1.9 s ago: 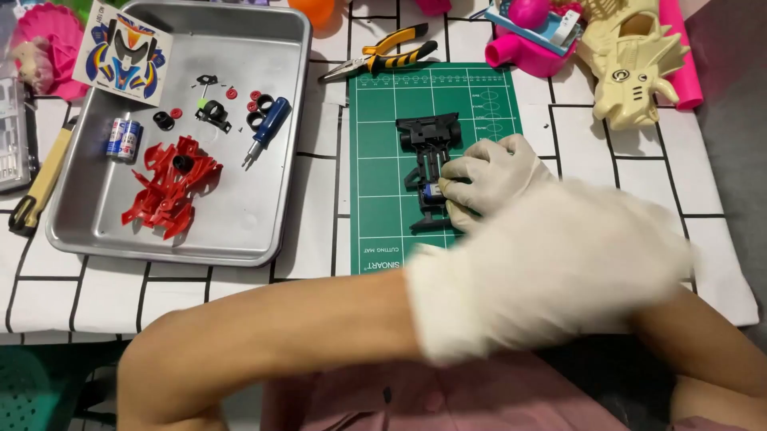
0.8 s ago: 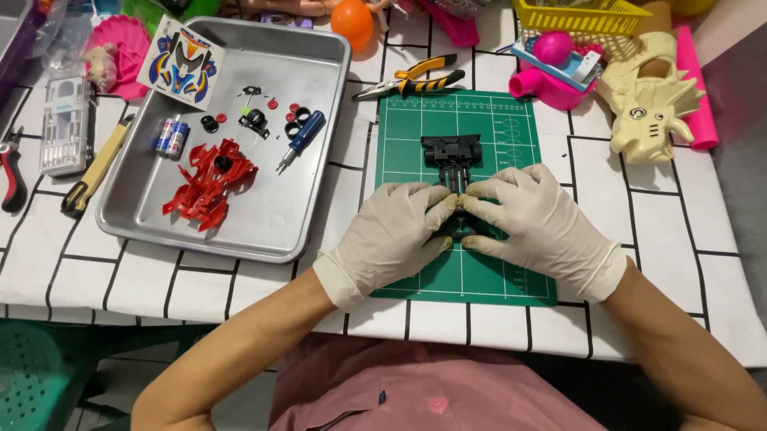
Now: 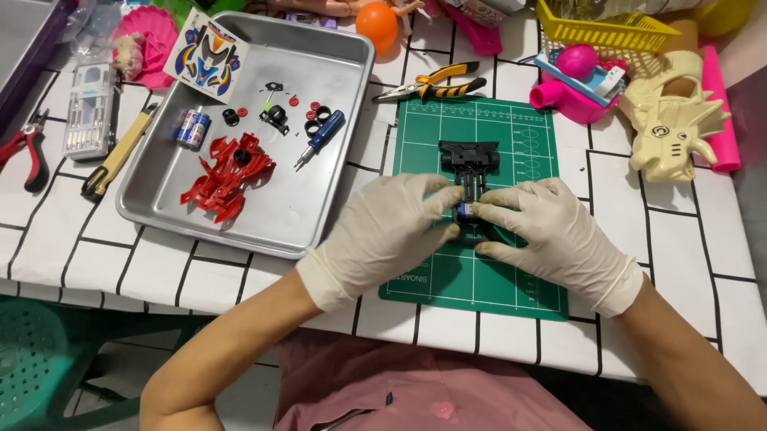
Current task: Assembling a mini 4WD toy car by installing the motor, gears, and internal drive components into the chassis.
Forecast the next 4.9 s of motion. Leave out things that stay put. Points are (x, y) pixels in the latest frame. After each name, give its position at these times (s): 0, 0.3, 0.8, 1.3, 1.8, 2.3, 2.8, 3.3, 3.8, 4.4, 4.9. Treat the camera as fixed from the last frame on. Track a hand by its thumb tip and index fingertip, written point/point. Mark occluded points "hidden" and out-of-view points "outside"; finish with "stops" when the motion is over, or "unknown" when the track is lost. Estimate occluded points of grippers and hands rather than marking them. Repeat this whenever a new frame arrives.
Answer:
small black plastic wheel part: (277, 115) (276, 116) (249, 88) (209, 94) (218, 109) (236, 110) (233, 110) (234, 114) (236, 115) (241, 106) hidden
left hand: (449, 225)/(453, 188) (269, 115)/(295, 101) (244, 98)/(267, 82) (218, 104)/(230, 91) (233, 127)/(232, 104) (240, 123)/(239, 107) (239, 123)/(238, 108) (233, 121)/(238, 106) (238, 122)/(237, 113) (233, 118)/(238, 100) (266, 90)/(261, 85)

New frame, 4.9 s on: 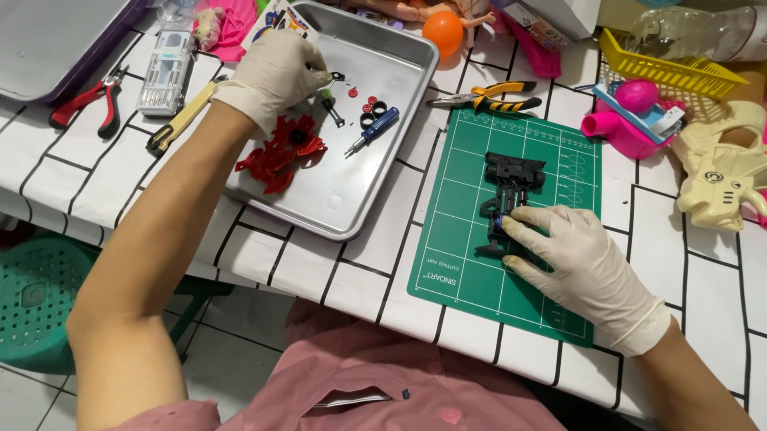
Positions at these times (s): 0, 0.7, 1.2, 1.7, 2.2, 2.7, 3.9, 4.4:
small black plastic wheel part: hidden hidden (515, 198) (521, 184) (527, 168) (531, 172) (530, 173) (513, 177)
thin metal axle pin: hidden hidden (549, 216) (544, 209) (538, 203) (533, 197) (548, 185) (545, 188)
left hand: (328, 77)/(323, 72) (336, 86)/(317, 60) (542, 215)/(539, 223) (544, 217)/(557, 210) (529, 181)/(546, 150) (542, 178)/(544, 146) (533, 174)/(539, 164) (547, 183)/(548, 167)
right hand: (504, 256)/(505, 223) (508, 259)/(510, 221) (559, 230)/(564, 193) (564, 221)/(563, 207) (581, 195)/(570, 189) (550, 196)/(543, 195) (576, 199)/(565, 187) (573, 196)/(562, 184)

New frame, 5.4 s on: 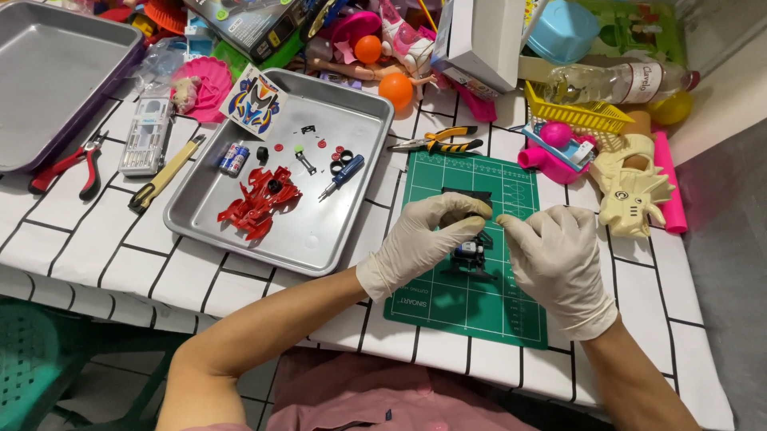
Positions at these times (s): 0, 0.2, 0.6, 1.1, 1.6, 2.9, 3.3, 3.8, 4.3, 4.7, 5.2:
small black plastic wheel part: (461, 215) (464, 216) (472, 209) (479, 223) (486, 229) (488, 229) (486, 229) (485, 231) (488, 231) (487, 234) (484, 240)
thin metal axle pin: (493, 221) (493, 222) (499, 220) (494, 226) (494, 233) (493, 236) stops
left hand: (490, 217)/(493, 204) (490, 218)/(492, 205) (479, 207)/(487, 190) (479, 218)/(492, 204) (488, 225)/(495, 212) (486, 228)/(495, 219) (486, 226)/(495, 217) (486, 225)/(493, 213) (493, 234)/(493, 213) (492, 239)/(491, 216) (490, 244)/(492, 225)
right hand: (515, 221)/(505, 218) (516, 222)/(503, 217) (516, 223)/(509, 217) (510, 230)/(504, 225) (512, 237)/(502, 226) (505, 241)/(495, 232) (504, 239)/(495, 232) (503, 236)/(499, 232) (507, 238)/(498, 233) (503, 243)/(492, 239) (500, 252)/(484, 255)

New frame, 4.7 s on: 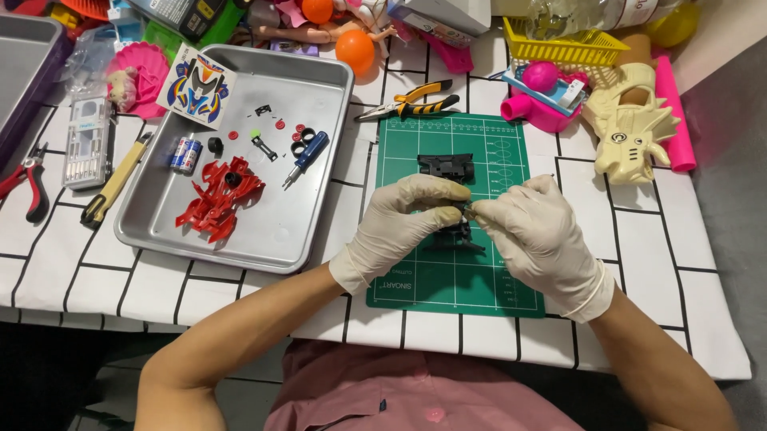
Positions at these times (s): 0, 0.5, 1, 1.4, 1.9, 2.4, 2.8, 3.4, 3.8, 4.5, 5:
right hand: (484, 215)/(470, 213) (482, 225)/(465, 230) (480, 215)/(462, 212) (486, 212)/(466, 209) (485, 213)/(464, 205) (484, 213)/(467, 206) (486, 209)/(464, 209) (477, 219)/(469, 211) (494, 207)/(468, 216) (473, 210)/(464, 214) (491, 204)/(475, 221)

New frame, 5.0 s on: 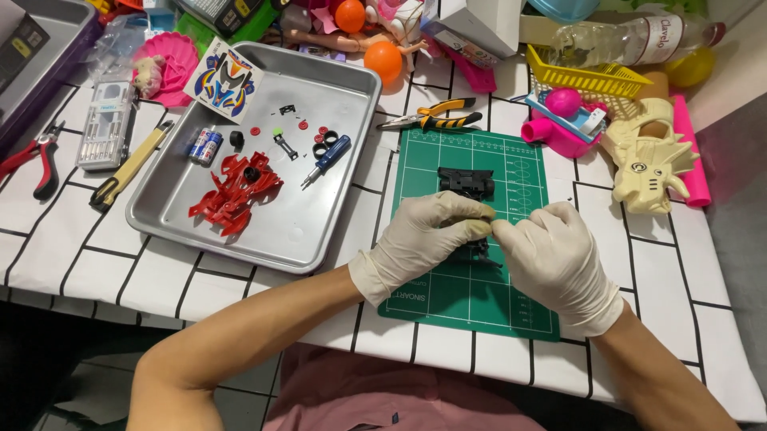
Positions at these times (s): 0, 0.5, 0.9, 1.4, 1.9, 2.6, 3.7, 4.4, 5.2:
right hand: (516, 217)/(497, 233) (503, 221)/(489, 212) (514, 218)/(498, 224) (509, 224)/(488, 228) (500, 228)/(489, 235) (493, 226)/(483, 227) (500, 223)/(496, 226) (496, 225)/(495, 231) (489, 236)/(483, 243)

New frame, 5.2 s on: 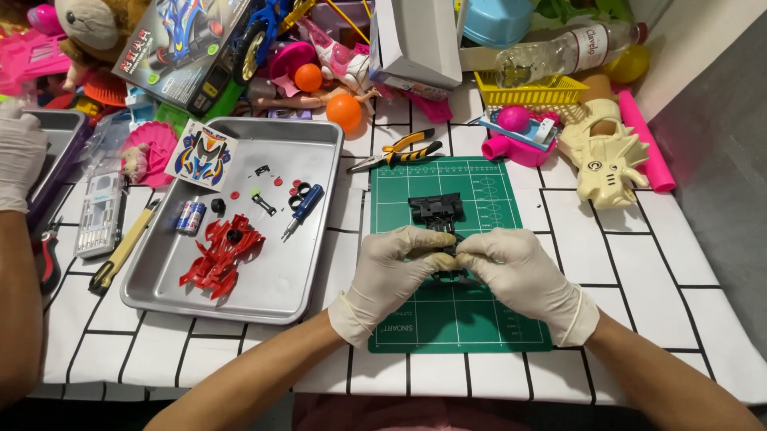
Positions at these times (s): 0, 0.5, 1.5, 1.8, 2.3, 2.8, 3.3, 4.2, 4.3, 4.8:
left hand: (464, 259)/(455, 237) (455, 253)/(452, 239) (457, 266)/(454, 248) (456, 273)/(455, 247) (441, 270)/(460, 254) (455, 254)/(451, 233) (455, 250)/(449, 240) (451, 255)/(447, 233) stops
right hand: (460, 258)/(455, 265) (467, 247)/(457, 249) (472, 248)/(470, 253) (469, 260)/(465, 258) (463, 264)/(457, 289) (461, 251)/(459, 252) (455, 254)/(455, 251) (464, 244)/(456, 249) (465, 243)/(455, 248) (462, 245)/(456, 241)

